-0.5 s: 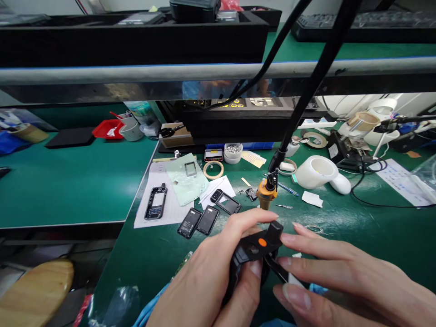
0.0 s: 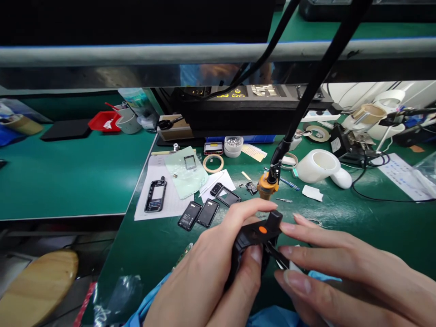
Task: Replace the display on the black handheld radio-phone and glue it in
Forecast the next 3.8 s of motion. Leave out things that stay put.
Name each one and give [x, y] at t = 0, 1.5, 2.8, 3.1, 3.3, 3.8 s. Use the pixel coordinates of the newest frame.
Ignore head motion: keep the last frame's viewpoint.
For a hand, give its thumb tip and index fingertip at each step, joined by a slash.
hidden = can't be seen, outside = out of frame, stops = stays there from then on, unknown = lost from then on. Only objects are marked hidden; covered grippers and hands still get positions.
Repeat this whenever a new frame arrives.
black handheld radio-phone: [251, 247] [251, 238] stops
white craft knife with black tip: [303, 277] [310, 281] hidden hidden [320, 292] [321, 294]
left hand: [258, 234]/[276, 207] [253, 232]/[268, 197] stops
right hand: [316, 299]/[279, 261] [287, 230]/[292, 253] unknown

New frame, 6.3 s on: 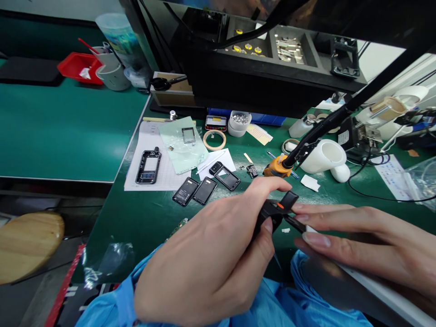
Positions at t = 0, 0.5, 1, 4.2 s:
black handheld radio-phone: [270, 216] [270, 216] [268, 215] [252, 270]
left hand: [272, 222]/[293, 188] [270, 222]/[292, 188] [269, 222]/[289, 187] [293, 212]/[312, 178]

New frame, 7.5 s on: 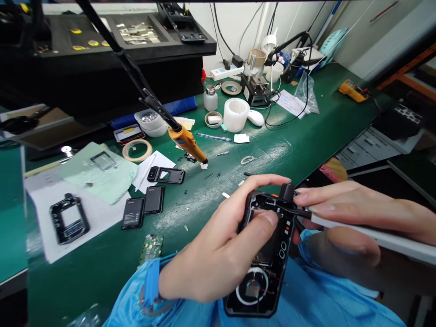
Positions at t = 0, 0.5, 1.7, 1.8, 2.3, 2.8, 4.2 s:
black handheld radio-phone: [262, 253] [256, 250] [262, 251] [262, 251] [263, 250] [263, 248] [264, 229]
white craft knife with black tip: [364, 233] [344, 225] [347, 233] [347, 233] [342, 234] hidden [329, 236]
left hand: [287, 204]/[295, 181] [280, 204]/[289, 179] [273, 209]/[285, 180] [272, 208]/[285, 180] [271, 207]/[283, 179] [272, 205]/[278, 176] [269, 204]/[278, 174]
right hand: [346, 244]/[313, 211] [328, 238]/[297, 198] [311, 244]/[287, 203] [318, 253]/[288, 209] [318, 235]/[293, 199] unknown

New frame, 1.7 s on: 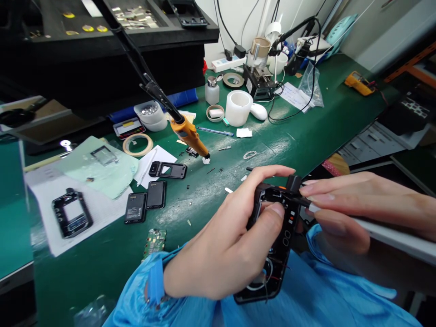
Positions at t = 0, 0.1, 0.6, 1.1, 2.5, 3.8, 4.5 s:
black handheld radio-phone: [272, 245] [272, 245] [273, 245] [273, 243] [274, 224] [277, 212] [278, 213]
white craft knife with black tip: [368, 228] [367, 228] [364, 229] hidden [351, 231] [351, 234] [352, 239]
left hand: [283, 203]/[296, 173] [283, 202]/[296, 173] [282, 200]/[294, 172] [284, 199]/[288, 169] [280, 198]/[289, 167] [278, 198]/[287, 170] [277, 202]/[288, 171]
right hand: [325, 239]/[301, 197] [331, 248]/[302, 202] [336, 229]/[307, 192] unknown

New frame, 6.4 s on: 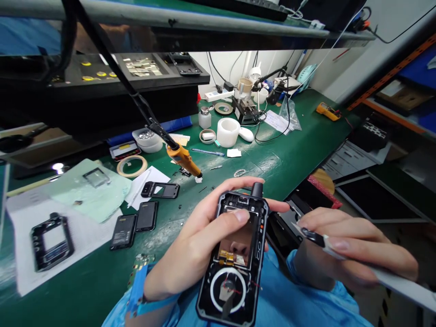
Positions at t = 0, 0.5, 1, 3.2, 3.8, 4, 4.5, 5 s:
black handheld radio-phone: [234, 258] [241, 257] [245, 252] [259, 252] [251, 236] [250, 228] [247, 218] [181, 210]
white craft knife with black tip: hidden hidden [350, 240] [352, 243] [324, 240] [313, 238] [306, 235] [238, 188]
left hand: [257, 202]/[263, 181] [265, 210]/[272, 189] [269, 219]/[276, 199] [273, 219]/[278, 198] [261, 210]/[264, 185] [258, 206]/[259, 184] [256, 205]/[259, 182] [189, 174]/[184, 149]

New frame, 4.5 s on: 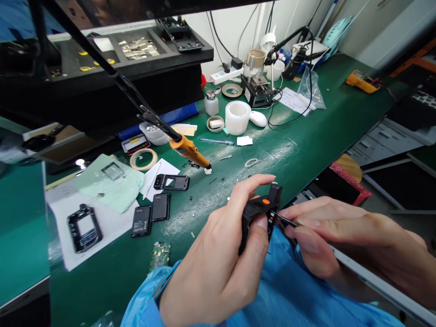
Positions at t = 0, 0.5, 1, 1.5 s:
black handheld radio-phone: [260, 223] [180, 215] [194, 222] [191, 222]
white craft knife with black tip: [347, 262] [246, 196] [234, 192] [223, 183]
left hand: [271, 209]/[275, 178] [188, 172]/[181, 141] [196, 180]/[199, 146] [194, 180]/[201, 147]
right hand: [305, 234]/[297, 233] [247, 192]/[243, 189] [249, 187]/[242, 182] [237, 203]/[232, 198]

